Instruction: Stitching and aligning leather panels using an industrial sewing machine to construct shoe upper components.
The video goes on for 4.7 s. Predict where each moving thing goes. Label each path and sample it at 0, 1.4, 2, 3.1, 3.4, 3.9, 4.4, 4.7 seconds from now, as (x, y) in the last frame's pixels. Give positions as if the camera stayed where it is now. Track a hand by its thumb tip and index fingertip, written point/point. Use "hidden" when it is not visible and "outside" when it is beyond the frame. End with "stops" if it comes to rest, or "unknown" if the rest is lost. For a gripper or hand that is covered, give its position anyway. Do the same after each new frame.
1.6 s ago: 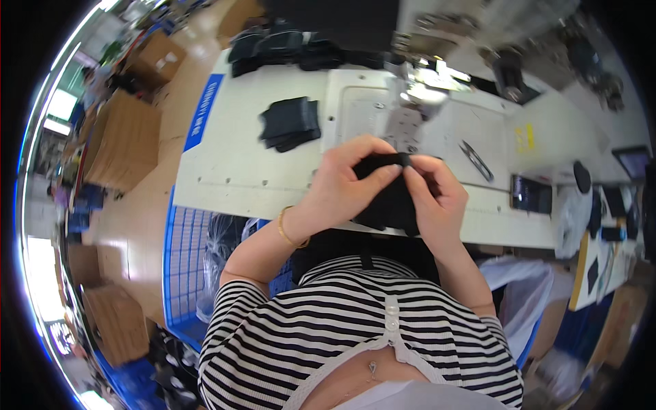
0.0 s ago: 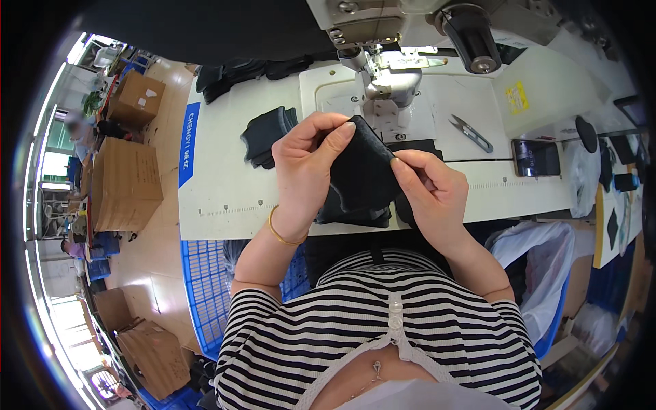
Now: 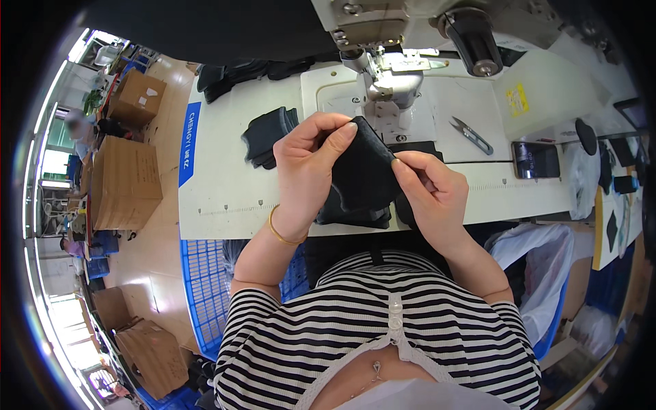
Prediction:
pair of dark leather panels: (363, 169) (356, 128) (353, 131) (350, 123) (349, 121) (346, 111) (352, 101) (358, 105)
left hand: (351, 128)/(351, 123) (362, 80)/(362, 77) (359, 78)/(359, 75) (357, 81)/(356, 71) (356, 77)/(349, 64) (345, 65)/(348, 53) (347, 67)/(334, 49) (371, 125)/(363, 86)
right hand: (397, 169)/(395, 160) (398, 125)/(386, 124) (396, 124)/(384, 122) (393, 140)/(381, 140) (391, 134)/(379, 135) (387, 116)/(376, 118) (382, 104)/(370, 105) (391, 114)/(381, 110)

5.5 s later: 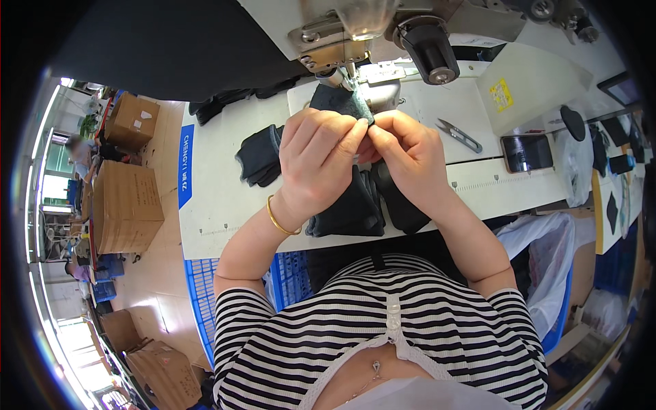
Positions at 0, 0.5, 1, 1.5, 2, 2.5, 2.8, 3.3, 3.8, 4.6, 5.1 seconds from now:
pair of dark leather panels: (338, 102) (338, 100) (336, 100) (334, 95) (335, 94) (296, 100) (282, 104) (266, 108) (252, 159) stops
dark gray-backed leather panel: (345, 210) (345, 210) (345, 210) (345, 210) (345, 210) (345, 210) (345, 210) (345, 210) (345, 210) (323, 206) (353, 201)
black leather panel: (402, 207) (402, 207) (402, 207) (402, 207) (402, 207) (402, 207) (402, 207) (402, 207) (402, 207) (411, 179) (385, 206)
left hand: (352, 143)/(362, 124) (344, 137)/(357, 119) (342, 140)/(352, 119) (333, 116)/(349, 104) (339, 105)/(345, 92) (336, 96)/(342, 88) (337, 101)/(343, 92) (256, 127)/(259, 98) (353, 178)/(342, 161) (321, 182)/(323, 174) (363, 177)/(358, 169)
right hand: (373, 128)/(364, 136) (375, 124)/(373, 140) (371, 120)/(368, 140) (367, 125)/(358, 136) (499, 395)/outside (497, 408)/outside (548, 379)/outside (413, 181)/(432, 155) (428, 172)/(430, 164) (448, 158)/(450, 150) (388, 178)/(382, 165)

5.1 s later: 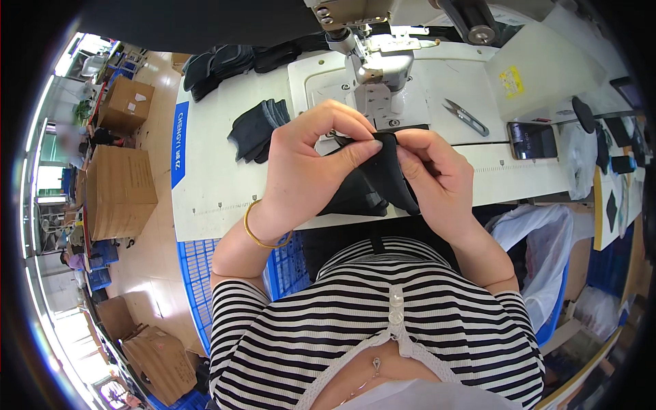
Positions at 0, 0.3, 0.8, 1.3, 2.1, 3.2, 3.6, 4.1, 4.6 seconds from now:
dark gray-backed leather panel: (371, 169) (375, 172) (380, 171) (366, 143) (351, 121) (348, 103) (346, 102) (352, 100) (345, 94)
left hand: (371, 150)/(367, 142) (374, 147)/(367, 142) (381, 143)/(379, 132) (351, 110)/(351, 102) (347, 83)/(348, 76) (344, 57)/(341, 53) (346, 60)/(342, 53) (345, 62)/(343, 53) (330, 54)/(334, 41)
right hand: (398, 153)/(391, 139) (400, 154)/(394, 143) (399, 146)/(395, 140) (402, 156)/(398, 145) (394, 135)/(382, 136) (391, 111)/(378, 113) (391, 120)/(381, 125) (389, 122)/(378, 125) (385, 109)/(373, 111)

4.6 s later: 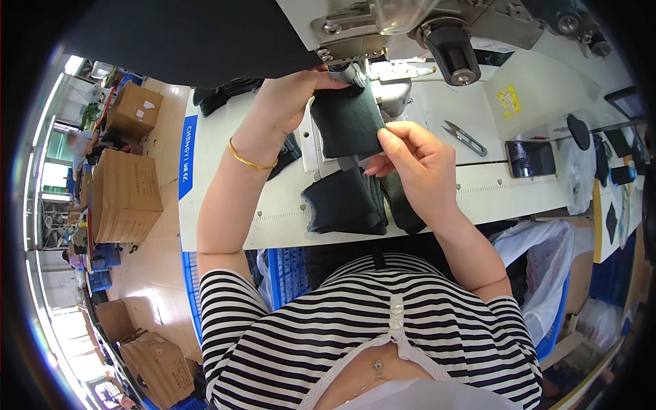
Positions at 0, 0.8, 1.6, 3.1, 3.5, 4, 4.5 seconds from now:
dark gray-backed leather panel: (346, 121) (344, 108) (358, 104) (354, 99) (354, 98) (355, 93) (357, 86)
left hand: (333, 79)/(338, 66) (330, 70)/(323, 53) (363, 130)/(350, 102) (360, 141)/(373, 123) (352, 132)/(368, 120) (346, 128)/(358, 103) (346, 108)/(355, 87)
right hand: (384, 134)/(373, 136) (372, 116)/(364, 115) (379, 124)/(371, 121) (385, 119)/(380, 136) (382, 121)/(376, 136) (376, 113)/(366, 126) (375, 124)/(365, 134)

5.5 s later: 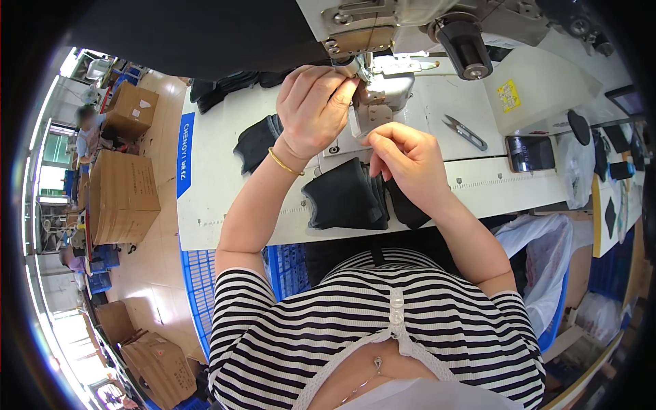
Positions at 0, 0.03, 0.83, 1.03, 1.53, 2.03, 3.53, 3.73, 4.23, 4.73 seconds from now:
dark gray-backed leather panel: hidden hidden hidden (336, 100) (259, 146) stops
dark gray-backed leather panel: (341, 195) (341, 195) (341, 195) (341, 195) (341, 195) (341, 195) (382, 189) (380, 189) (368, 167) (351, 133)
left hand: (349, 85)/(353, 77) (349, 85)/(353, 78) (347, 89)/(357, 82) (340, 90)/(338, 72) (256, 151)/(257, 125) (351, 173)/(343, 161) (383, 163)/(382, 152) (380, 160)/(378, 149) (355, 134)/(354, 125) (354, 90)/(353, 84)
right hand: (374, 139)/(366, 149) (375, 139)/(368, 149) (392, 160)/(389, 158) (415, 164)/(435, 141) (417, 170)/(434, 147) (434, 165)/(440, 153) (404, 170)/(403, 165) (403, 169)/(401, 163) (404, 177)/(402, 172) (394, 141)/(382, 142)

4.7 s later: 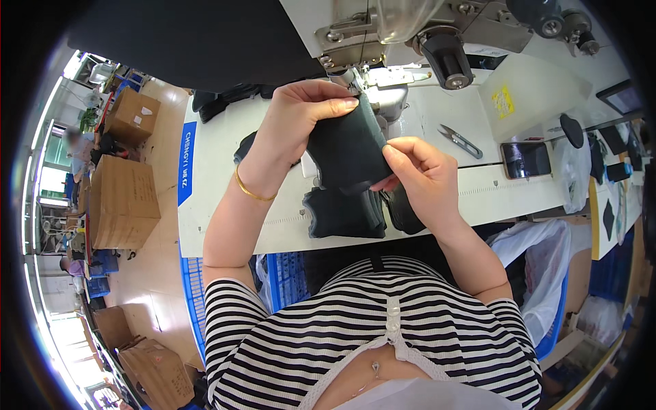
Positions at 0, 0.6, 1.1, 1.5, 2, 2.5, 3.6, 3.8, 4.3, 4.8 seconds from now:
dark gray-backed leather panel: (347, 143) (347, 137) (345, 139) (346, 139) (346, 133) (342, 127) (361, 113) (353, 102) stops
left hand: (351, 102)/(349, 95) (348, 93)/(339, 90) (346, 94)/(343, 89) (347, 91)/(328, 90) (345, 96)/(343, 83) (337, 85)/(339, 74) (360, 131)/(358, 107) (358, 130)/(369, 117) (356, 139)/(366, 124) (356, 140)/(369, 126)
right hand: (389, 150)/(378, 152) (387, 142)/(375, 143) (386, 141)/(375, 142) (386, 141)/(376, 142) (385, 152)/(377, 153) (382, 139)/(372, 142) (382, 131)/(372, 128) (383, 129)/(373, 129) (382, 129)/(375, 135) (382, 126)/(377, 140)

